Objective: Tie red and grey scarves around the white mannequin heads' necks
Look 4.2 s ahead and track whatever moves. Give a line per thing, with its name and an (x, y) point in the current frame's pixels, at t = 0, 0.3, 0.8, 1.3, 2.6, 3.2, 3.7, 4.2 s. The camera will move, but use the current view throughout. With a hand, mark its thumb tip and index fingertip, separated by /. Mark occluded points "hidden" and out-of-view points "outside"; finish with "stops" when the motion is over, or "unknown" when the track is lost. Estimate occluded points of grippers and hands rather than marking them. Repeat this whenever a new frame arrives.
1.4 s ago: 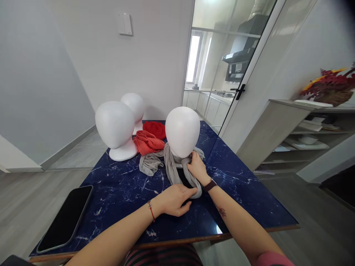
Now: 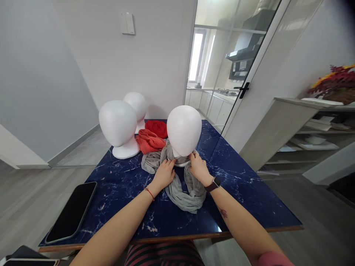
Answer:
grey scarf: (182, 185) (182, 185) (182, 181) (182, 181) (180, 176) stops
left hand: (174, 170)/(178, 160) (175, 170)/(179, 170) (175, 170)/(175, 169) (174, 172)/(178, 170) (173, 171)/(174, 166) (175, 173)/(178, 170) (175, 171)/(177, 166) (174, 171)/(173, 159)
right hand: (194, 165)/(189, 157) (196, 163)/(191, 159) (202, 160)/(196, 156) (194, 159)/(191, 155) (200, 158)/(196, 159) (182, 157)/(190, 149) (192, 164)/(194, 159) (196, 161)/(192, 153)

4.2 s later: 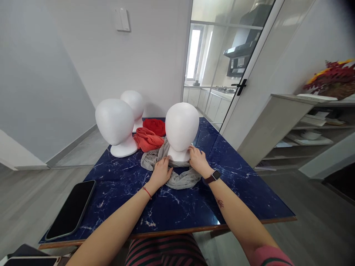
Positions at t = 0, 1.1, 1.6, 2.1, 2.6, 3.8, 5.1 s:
white foam mannequin head: (181, 131) (181, 128) (182, 129) (181, 128) (179, 126) hidden (107, 159)
grey scarf: (177, 172) (177, 171) (175, 170) (175, 167) (174, 165) (176, 168) (169, 158)
left hand: (172, 168)/(171, 157) (174, 168)/(175, 159) (170, 164)/(168, 168) (171, 159)/(168, 147) (171, 153)/(172, 140) unknown
right hand: (193, 158)/(189, 150) (183, 159)/(187, 145) (184, 160)/(188, 145) (185, 158)/(187, 145) (189, 156)/(185, 146) (194, 154)/(191, 149) (182, 156)/(178, 152)

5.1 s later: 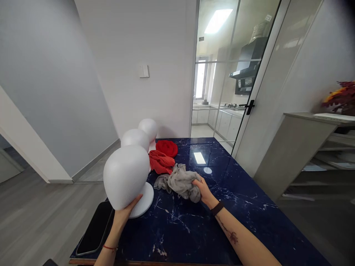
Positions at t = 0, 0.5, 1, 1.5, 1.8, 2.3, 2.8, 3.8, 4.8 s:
grey scarf: (180, 182) (167, 195) (172, 191) stops
left hand: (140, 194)/(126, 186) (141, 195)/(130, 188) (135, 219)/(118, 213) (168, 224)/(171, 214) (168, 226)/(171, 221) (167, 226)/(171, 221) (168, 225)/(172, 221) (168, 226)/(172, 227) (168, 226)/(173, 226)
right hand: (192, 181)/(189, 176) (162, 210)/(162, 189) (171, 198)/(174, 182) (175, 198)/(174, 184) (177, 196)/(177, 182) (177, 196)/(176, 183) (177, 197)/(176, 184) (174, 199)/(174, 185) (169, 206)/(167, 193)

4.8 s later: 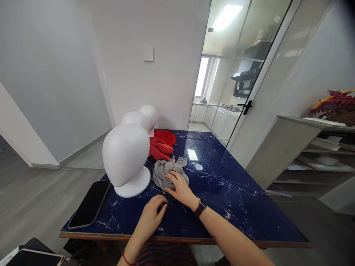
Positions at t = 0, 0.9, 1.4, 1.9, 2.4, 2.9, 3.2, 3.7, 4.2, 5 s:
grey scarf: (168, 174) (168, 174) (183, 165) (189, 165) (198, 163) (207, 163) (203, 165) (203, 167) (197, 169) (198, 166)
left hand: (165, 205)/(169, 205) (166, 202)/(169, 202) (181, 176)/(185, 161) (179, 173)/(181, 170) (167, 162)/(171, 162) (174, 164)/(177, 168) (166, 161)/(170, 163) (175, 171)/(177, 159) (175, 167)/(181, 164) (173, 166)/(177, 167)
right hand: (167, 188)/(165, 176) (166, 184)/(165, 171) (192, 170)/(190, 166) (200, 165)/(198, 163) (225, 158)/(229, 157) (187, 176)/(185, 161) (201, 170)/(195, 162) (202, 167)/(199, 163) (191, 174)/(189, 166) (218, 160)/(218, 156)

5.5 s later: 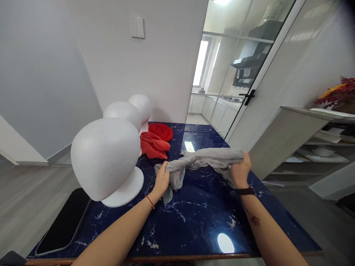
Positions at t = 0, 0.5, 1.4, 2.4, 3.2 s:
grey scarf: (200, 161) (199, 176) (201, 171) (202, 173) (205, 174)
left hand: (170, 168)/(175, 169) (171, 169)/(175, 167) (179, 178)/(185, 172) (183, 173)/(186, 176) (185, 181)/(189, 180)

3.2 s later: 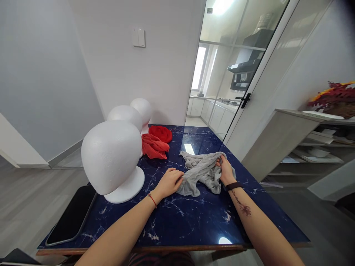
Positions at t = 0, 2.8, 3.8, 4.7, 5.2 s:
white foam mannequin head: (113, 160) (176, 150) (177, 150) (172, 149) (173, 149)
grey scarf: (202, 173) (215, 167) stops
left hand: (183, 178)/(187, 178) (179, 176)/(168, 162) (179, 177)/(167, 161) (176, 181)/(160, 167) (173, 174)/(157, 162)
right hand: (219, 153)/(215, 160) (213, 160)/(214, 161) (211, 163)/(211, 162) (215, 160)/(213, 158) (208, 162)/(207, 161)

